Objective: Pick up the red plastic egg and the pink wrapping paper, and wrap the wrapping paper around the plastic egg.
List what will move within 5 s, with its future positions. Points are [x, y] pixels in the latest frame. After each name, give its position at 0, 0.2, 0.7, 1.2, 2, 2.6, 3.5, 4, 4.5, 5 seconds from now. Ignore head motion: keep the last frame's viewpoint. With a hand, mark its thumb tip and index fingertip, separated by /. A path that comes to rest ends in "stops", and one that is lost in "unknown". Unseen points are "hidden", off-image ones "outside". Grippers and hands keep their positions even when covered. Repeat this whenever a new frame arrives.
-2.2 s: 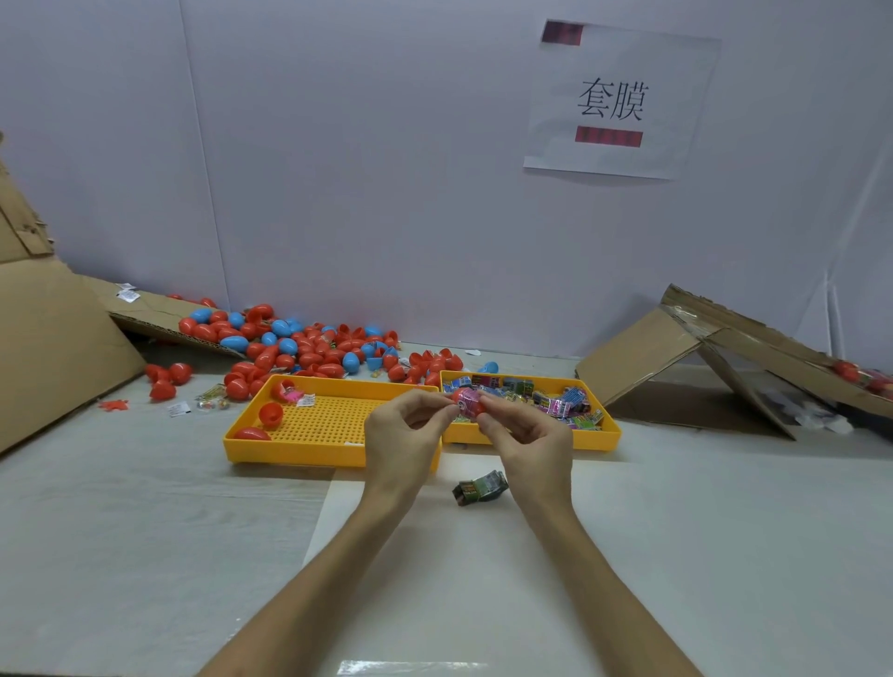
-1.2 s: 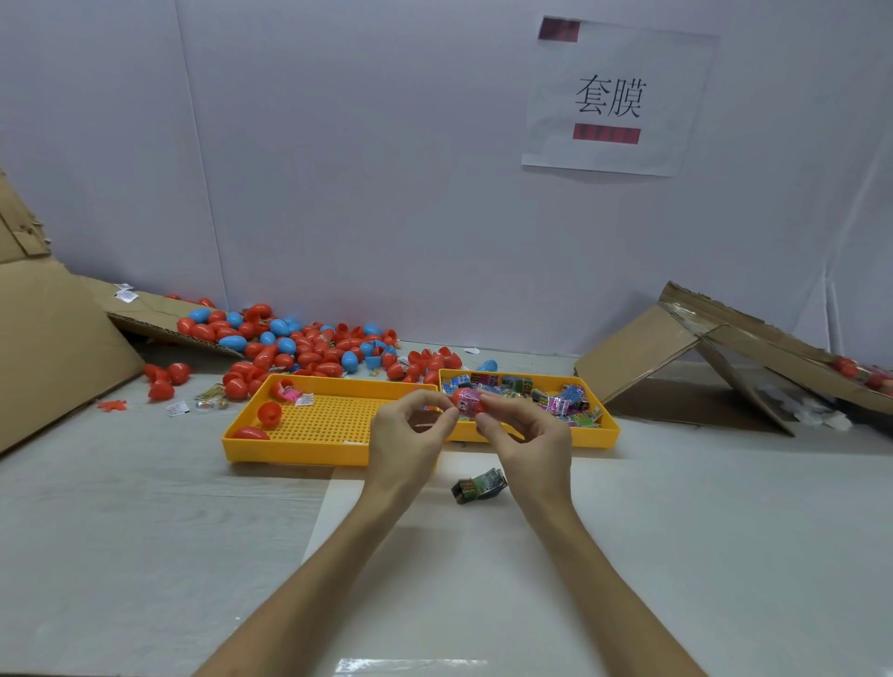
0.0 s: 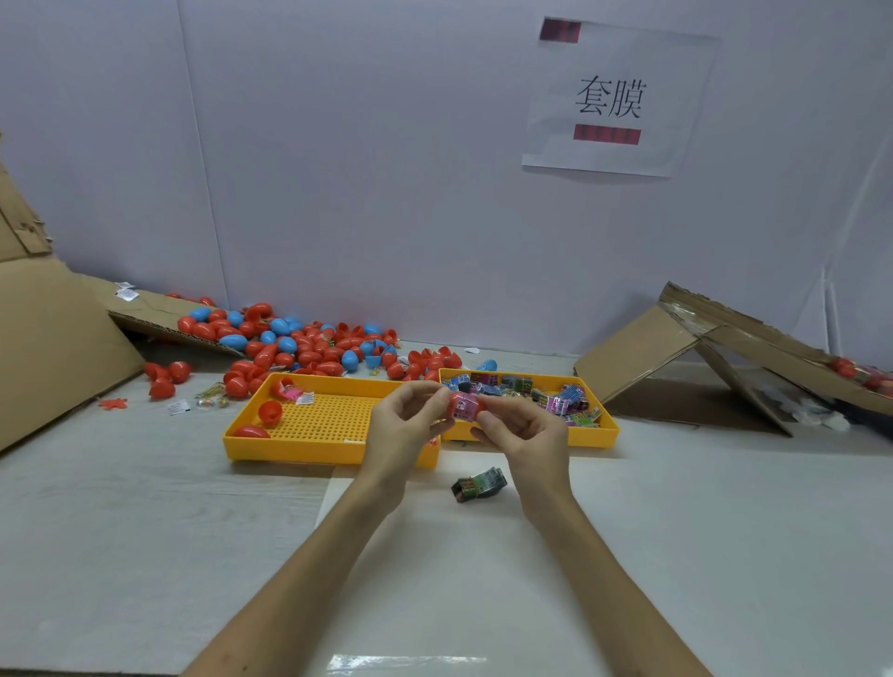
left hand: [447, 393]/[449, 391] [452, 399]/[448, 396] [457, 406]/[459, 405] [457, 409]/[459, 410] [452, 405]/[454, 404] [458, 396]/[458, 389] [454, 399]/[458, 387] [463, 400]/[467, 389] [466, 406]/[467, 397] [462, 398]/[465, 382]

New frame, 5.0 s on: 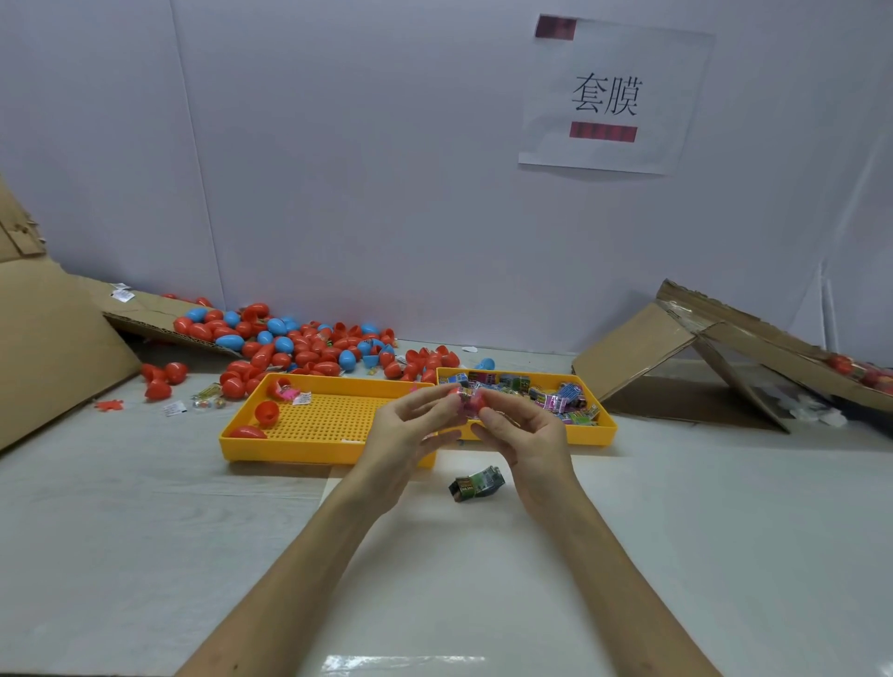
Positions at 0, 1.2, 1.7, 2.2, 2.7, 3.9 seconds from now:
red plastic egg: [472, 402] [624, 299] hidden hidden hidden hidden
pink wrapping paper: [469, 402] [626, 299] hidden hidden hidden hidden
green wrapping paper: hidden hidden hidden hidden [511, 459] [483, 434]
left hand: [459, 397]/[462, 381] [502, 487]/[506, 461] [489, 486]/[494, 444] [480, 486]/[494, 444] [483, 491]/[496, 447] [471, 432]/[467, 437]
right hand: [480, 411]/[477, 389] [622, 310]/[609, 302] [520, 414]/[514, 424] [491, 470]/[489, 456] [521, 445]/[513, 440] [491, 434]/[489, 435]

